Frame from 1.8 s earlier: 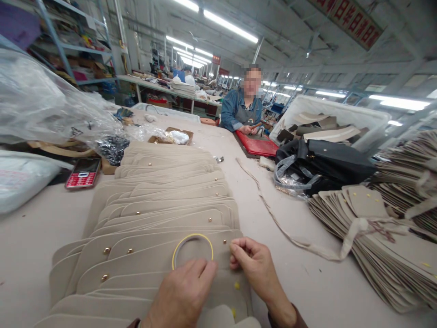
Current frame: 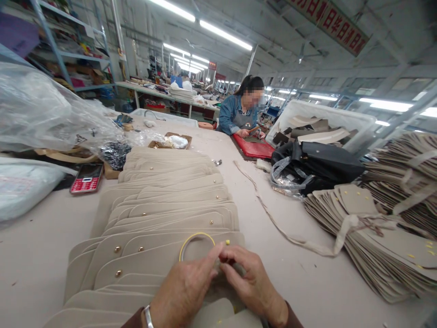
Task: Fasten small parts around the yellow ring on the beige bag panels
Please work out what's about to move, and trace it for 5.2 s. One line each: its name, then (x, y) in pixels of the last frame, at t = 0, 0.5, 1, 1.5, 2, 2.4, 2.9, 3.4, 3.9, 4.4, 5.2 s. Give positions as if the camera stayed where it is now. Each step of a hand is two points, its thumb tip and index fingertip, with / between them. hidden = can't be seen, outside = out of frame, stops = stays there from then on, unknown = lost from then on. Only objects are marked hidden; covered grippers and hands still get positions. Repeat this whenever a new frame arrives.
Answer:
yellow tape roll: (197, 253) (200, 256) (203, 259) (199, 263) (199, 274) (199, 273) (199, 275) (183, 241) (185, 236) (185, 243) (204, 260)
beige studded bag panel: (169, 256) (169, 256) (169, 256) (169, 256) (169, 256) (169, 256) (169, 256) (172, 261) (173, 263) (170, 270) hidden
small yellow tape piece: hidden hidden hidden (240, 264) (235, 282) (233, 283) (233, 283) (235, 290) (235, 290) hidden hidden
right hand: (227, 268)/(218, 264) (223, 260)/(220, 271) (231, 255)/(229, 263) (240, 264)/(238, 268) (240, 285)/(236, 290) (238, 282)/(232, 272) (236, 283)/(234, 290) (246, 263)/(239, 263) (242, 283)/(241, 288) (246, 287)/(244, 285) (232, 278)/(225, 269)

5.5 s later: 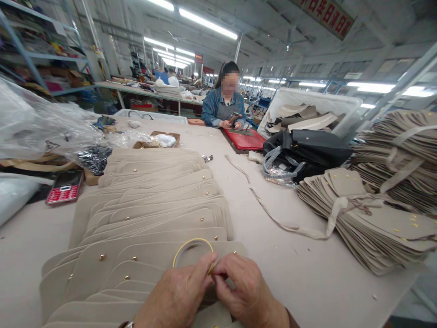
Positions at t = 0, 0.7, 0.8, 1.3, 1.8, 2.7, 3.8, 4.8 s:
yellow tape roll: (193, 260) (197, 261) (198, 263) (200, 272) (201, 272) (200, 260) (198, 264) (193, 258)
small yellow tape piece: hidden (243, 268) (245, 276) (240, 295) (237, 294) hidden hidden (239, 295)
left hand: (206, 277)/(218, 262) (207, 281)/(215, 291) (205, 285)/(216, 293) (203, 297)/(217, 304) (204, 296)/(218, 307) (213, 284)/(223, 289) (211, 276)/(217, 291) (196, 278)/(211, 282)
right hand: (219, 275)/(214, 282) (241, 264)/(242, 273) (245, 271)/(245, 280) (245, 292)/(242, 297) (243, 294)/(238, 295) (239, 296)/(236, 298) (222, 271)/(223, 279) (234, 251)/(232, 255)

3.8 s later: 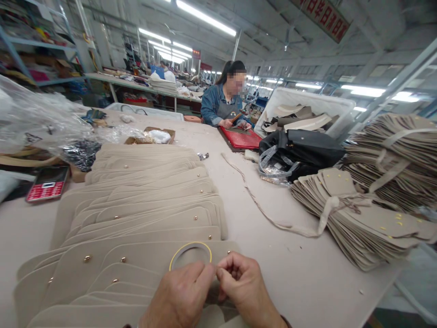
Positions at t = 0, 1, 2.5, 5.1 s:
yellow tape roll: (190, 263) (186, 257) (161, 249) (171, 246)
beige studded bag panel: (152, 258) (152, 258) (140, 278) hidden
left hand: (203, 275)/(210, 291) (189, 277)/(203, 281) (166, 265)/(180, 270) (181, 267)/(191, 266)
right hand: (215, 271)/(216, 278) (228, 250)/(226, 254) (219, 250)/(218, 257) (211, 233)/(210, 242)

